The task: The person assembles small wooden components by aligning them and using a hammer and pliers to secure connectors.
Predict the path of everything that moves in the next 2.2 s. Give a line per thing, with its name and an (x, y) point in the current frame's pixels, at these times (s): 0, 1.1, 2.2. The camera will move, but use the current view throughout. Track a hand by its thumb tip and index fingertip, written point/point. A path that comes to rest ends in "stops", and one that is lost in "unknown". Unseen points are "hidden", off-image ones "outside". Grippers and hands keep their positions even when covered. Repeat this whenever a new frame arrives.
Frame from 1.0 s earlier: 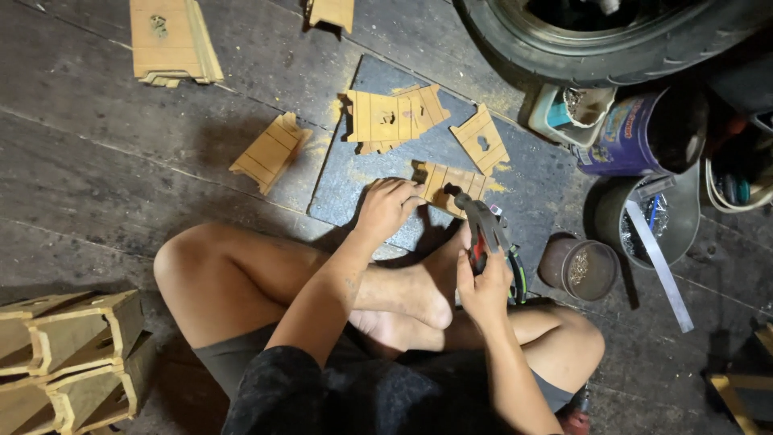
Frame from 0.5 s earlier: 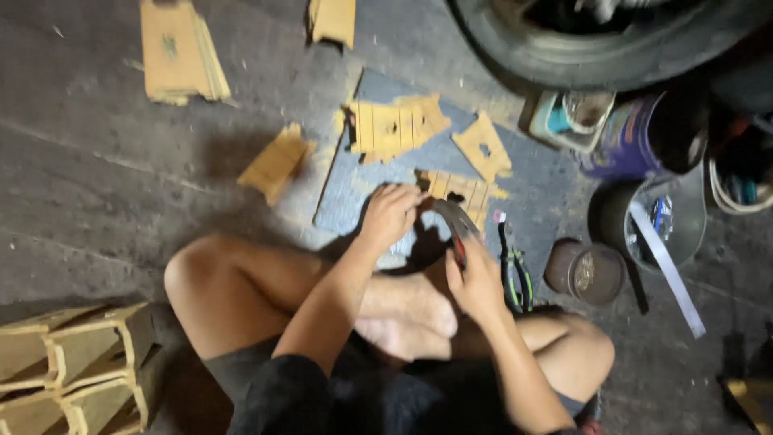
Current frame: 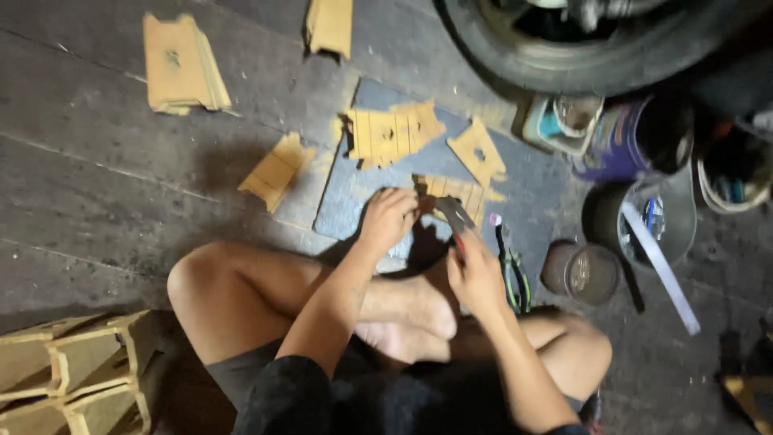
claw hammer with red and black handle: (458, 232) (498, 288) (498, 288)
left hand: (411, 210)/(414, 209) (435, 220)/(429, 195) (439, 232)/(420, 186)
right hand: (447, 245)/(453, 237) (569, 274)/(578, 270) (596, 270)/(601, 267)

